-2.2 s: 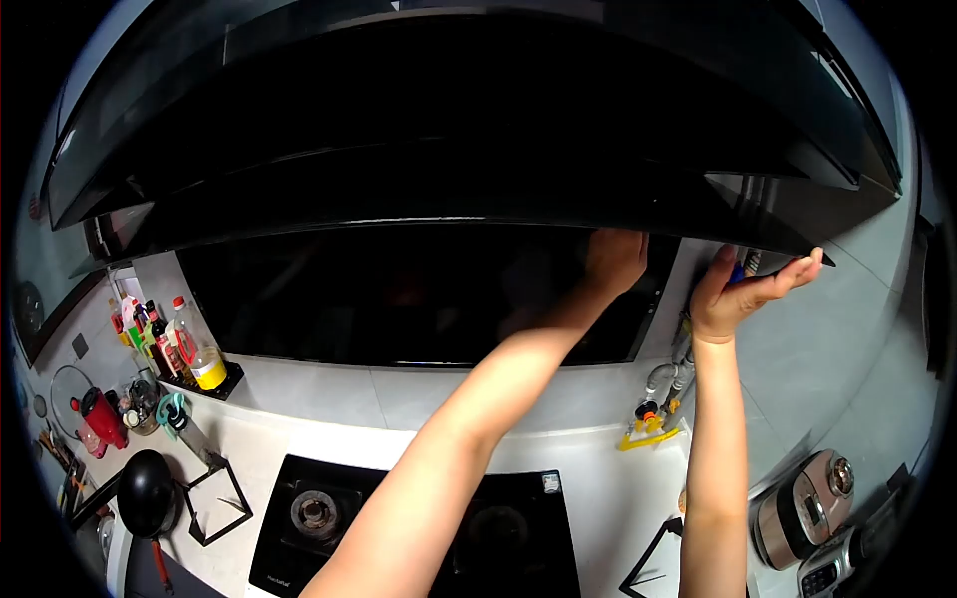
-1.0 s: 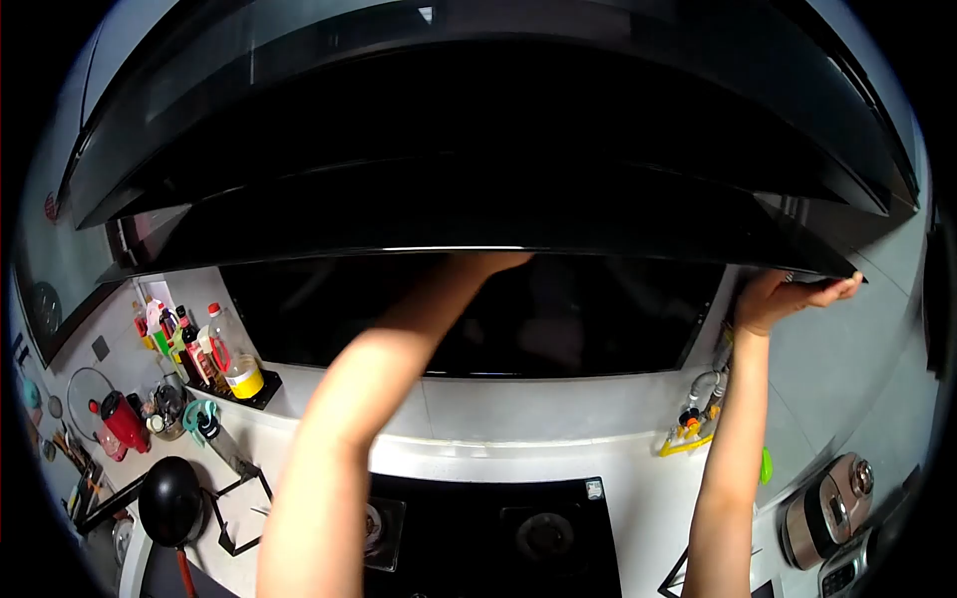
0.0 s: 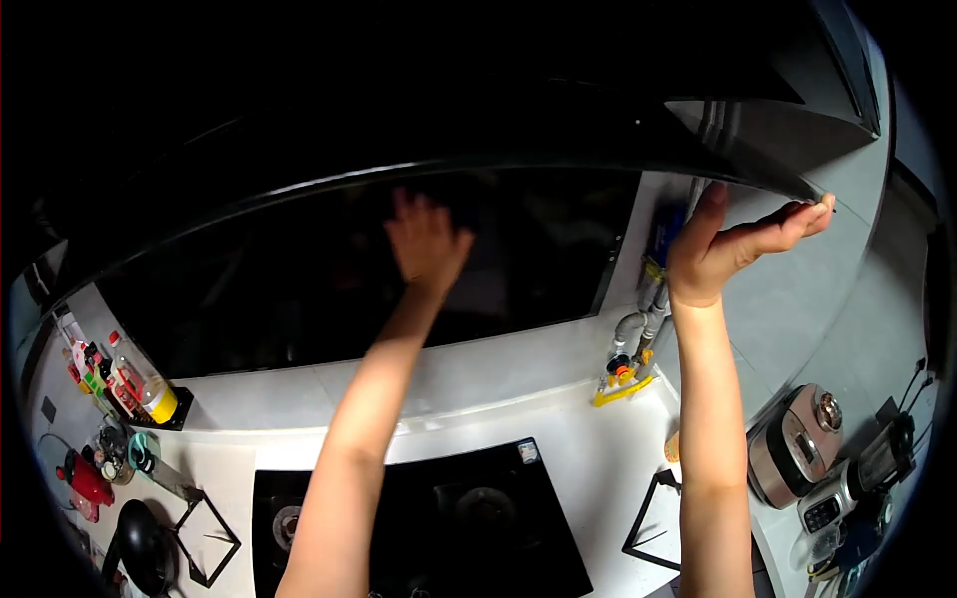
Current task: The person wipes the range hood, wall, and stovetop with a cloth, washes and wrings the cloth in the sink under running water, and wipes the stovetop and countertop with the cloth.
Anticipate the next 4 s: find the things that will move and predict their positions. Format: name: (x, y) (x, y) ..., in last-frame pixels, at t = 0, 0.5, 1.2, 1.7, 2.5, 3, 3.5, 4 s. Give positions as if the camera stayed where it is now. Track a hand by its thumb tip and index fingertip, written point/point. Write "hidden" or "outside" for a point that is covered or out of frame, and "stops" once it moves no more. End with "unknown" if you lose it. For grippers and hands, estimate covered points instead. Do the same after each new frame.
purple cleaning cloth: hidden (598, 310) hidden hidden hidden (301, 369) (319, 427) (214, 384)
black glass range hood panel: (426, 132) (456, 130) (361, 131) (243, 176) (309, 275) (325, 259) (373, 232) (373, 232)
left hand: (463, 233)/(434, 206) (586, 327)/(592, 289) (514, 233)/(498, 199) (228, 276)/(217, 237) (306, 343)/(283, 325) (274, 351)/(275, 354) (305, 419)/(314, 405) (239, 372)/(221, 364)
right hand: (714, 182)/(820, 205) (718, 194)/(819, 203) (719, 181)/(823, 199) (721, 166)/(807, 172) (621, 285)/(715, 323) (552, 323)/(618, 299) (508, 342)/(546, 306) (368, 489)/(370, 456)

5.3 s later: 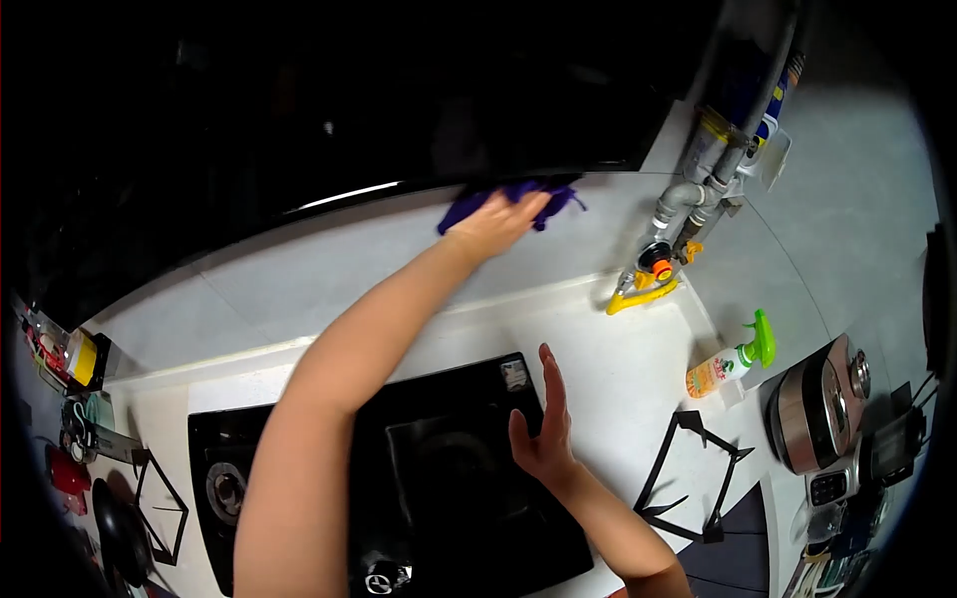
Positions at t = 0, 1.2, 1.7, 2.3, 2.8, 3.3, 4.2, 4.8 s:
purple cleaning cloth: (511, 200) (435, 238) (291, 296) (372, 292) (117, 327) (157, 360) (225, 367) (222, 372)
left hand: (526, 223)/(543, 191) (440, 275)/(455, 247) (305, 326)/(311, 306) (368, 322)/(387, 307) (136, 319)/(112, 316) (145, 355)/(157, 363) (246, 363)/(225, 357) (188, 426)/(188, 410)
right hand: (520, 411)/(553, 358) (501, 388)/(516, 341) (412, 397)/(414, 348) (399, 387)/(388, 339) (241, 417)/(223, 384) (238, 428)/(221, 393) (248, 425)/(234, 390) (231, 392)/(220, 386)

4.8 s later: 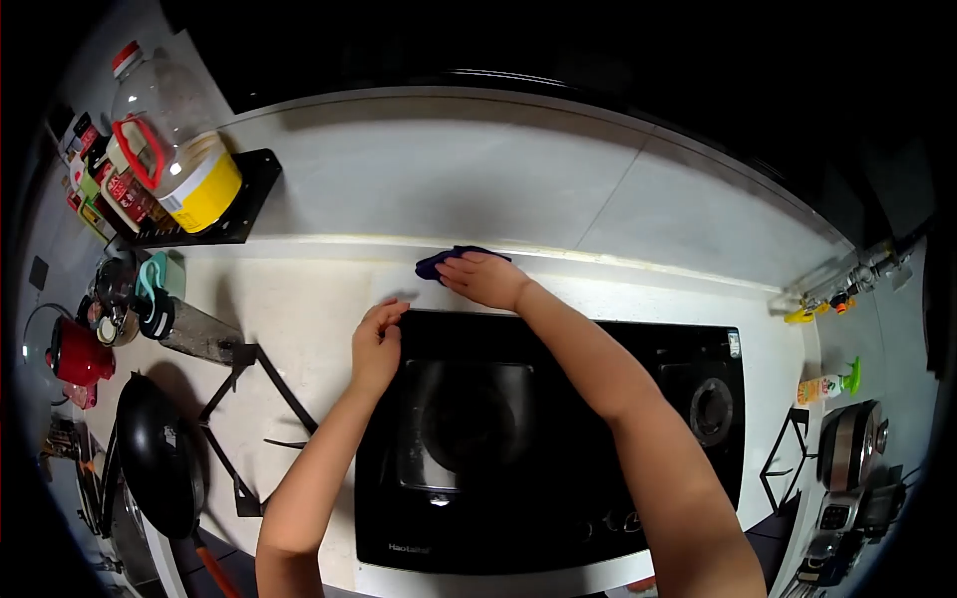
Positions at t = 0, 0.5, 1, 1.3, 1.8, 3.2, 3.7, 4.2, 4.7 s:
purple cleaning cloth: (456, 262) (418, 240) (671, 271) (670, 270) (471, 208) (734, 311) (554, 283) (410, 282) (438, 282)
left hand: (393, 327)/(404, 304) (437, 339)/(453, 321) (564, 339)/(579, 320) (563, 367)/(583, 344) (483, 359)/(500, 337) (645, 365)/(661, 343) (461, 406)/(475, 374) (354, 326)/(345, 317) (368, 294)/(353, 275)
right hand: (466, 290)/(445, 279) (422, 268)/(408, 255) (681, 292)/(662, 278) (680, 296)/(669, 285) (487, 235)/(455, 220) (711, 321)/(714, 299) (536, 317)/(523, 279) (420, 310)/(395, 279) (439, 310)/(424, 280)

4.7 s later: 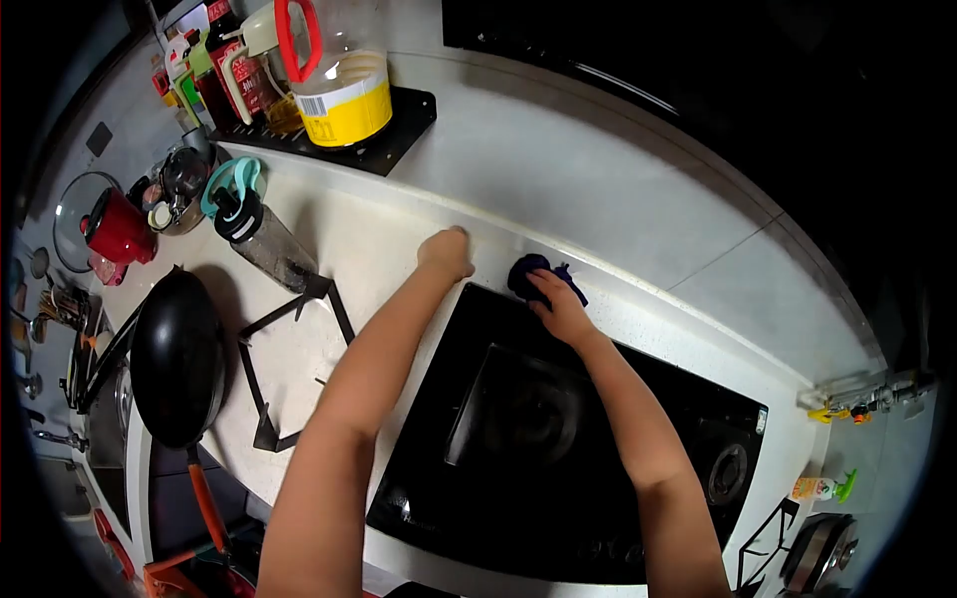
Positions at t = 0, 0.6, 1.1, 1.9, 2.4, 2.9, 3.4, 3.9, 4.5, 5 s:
purple cleaning cloth: (541, 280) (540, 278) (518, 265) (448, 246) (439, 253) (355, 200) (461, 245) (581, 292) (489, 304) (411, 446)
transparent plastic counter mat: (332, 329) (338, 328) (341, 323) (352, 326) (351, 326) (351, 328) (355, 329) (343, 331) (333, 331) (333, 331)
left hand: (466, 268)/(456, 244) (484, 243)/(477, 244) (393, 247)/(388, 259) (306, 295)/(313, 302) (302, 299)/(309, 306) (296, 331)/(303, 342) (304, 326)/(314, 339) (387, 265)/(396, 272) (354, 354)/(357, 340) (332, 461)/(338, 453)
right hand: (533, 305)/(529, 274) (536, 305)/(530, 274) (510, 282)/(506, 256) (457, 263)/(439, 250) (456, 269)/(429, 263) (343, 216)/(337, 206) (468, 266)/(450, 253) (580, 304)/(573, 290) (473, 318)/(462, 311) (398, 478)/(381, 469)

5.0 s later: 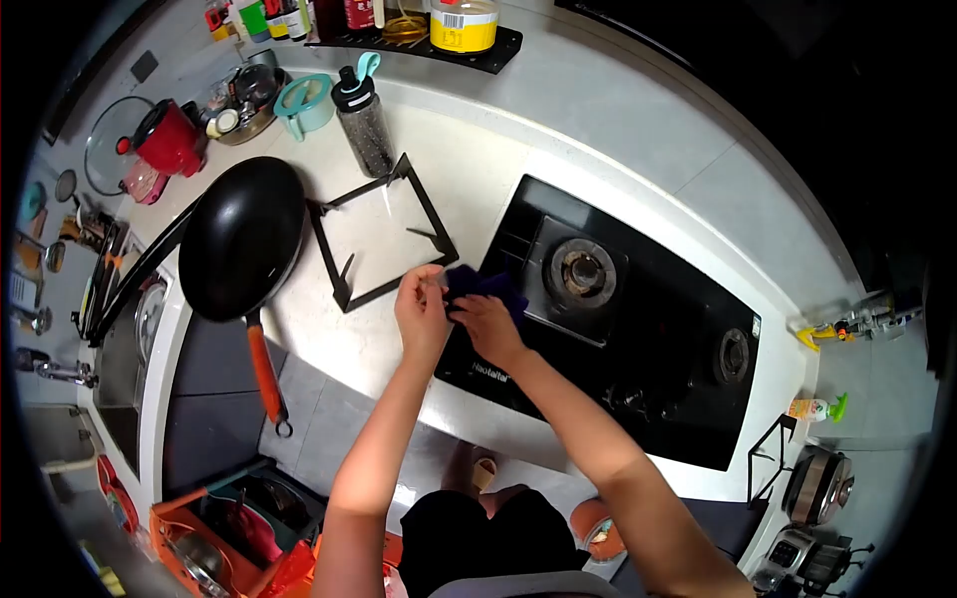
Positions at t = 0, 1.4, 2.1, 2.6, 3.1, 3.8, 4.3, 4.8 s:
purple cleaning cloth: (483, 292) (134, 429) (129, 377) stops
chrome faucet handle: hidden (61, 407) (71, 382) (96, 381) stops
left hand: (431, 281)/(439, 270) (129, 460)/(125, 452) (86, 387)/(79, 377) (122, 379)/(124, 377) (127, 386)/(128, 382) (124, 377)/(124, 379) (123, 378)/(127, 378) (129, 386)/(133, 382)
right hand: (469, 325)/(453, 317) (128, 405)/(124, 412) (125, 359)/(122, 365) (128, 359)/(130, 357) (128, 361)/(134, 371) (137, 368)/(137, 375) (135, 371)/(135, 379) (121, 376)/(128, 374)

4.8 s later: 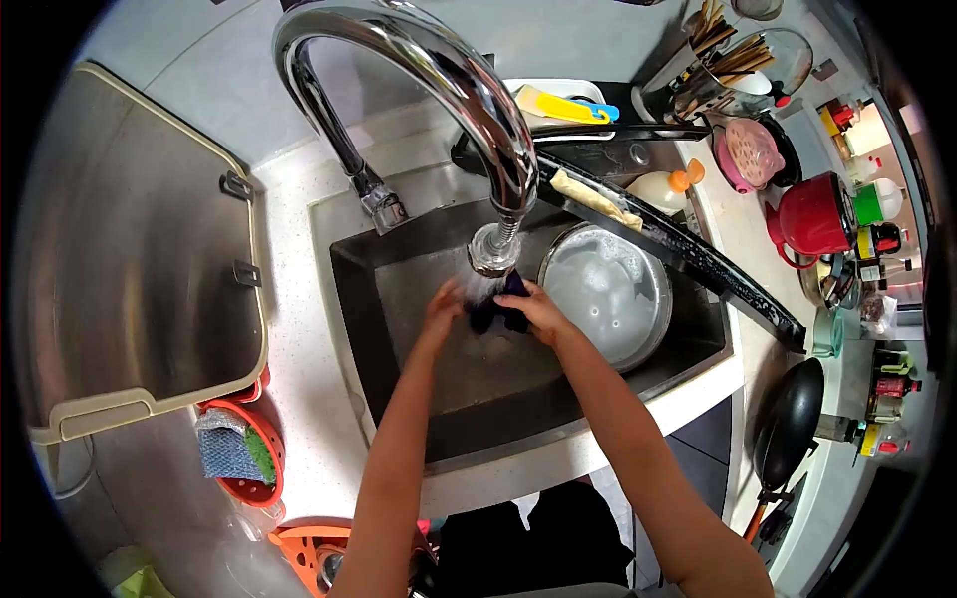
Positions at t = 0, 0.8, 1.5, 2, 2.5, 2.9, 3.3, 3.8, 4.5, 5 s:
purple cleaning cloth: (496, 303) (499, 307) (495, 304) (493, 308) (487, 302) (489, 299) (499, 317) (495, 304) (479, 293) (492, 308)
left hand: (461, 296)/(457, 281) (497, 324)/(499, 306) (507, 303)/(499, 298) (505, 294)/(502, 301) (425, 280)/(435, 290) (436, 277)/(468, 286) (481, 278)/(477, 287) (489, 316)/(496, 299) (444, 276)/(470, 258) (496, 280)/(509, 280)
right hand: (498, 296)/(495, 290) (498, 280)/(485, 282) (497, 275)/(476, 281) (484, 278)/(472, 288) (525, 282)/(520, 275) (522, 270)/(509, 271) (498, 280)/(493, 291) (505, 274)/(482, 288) (493, 323)/(505, 276) (498, 283)/(485, 264)

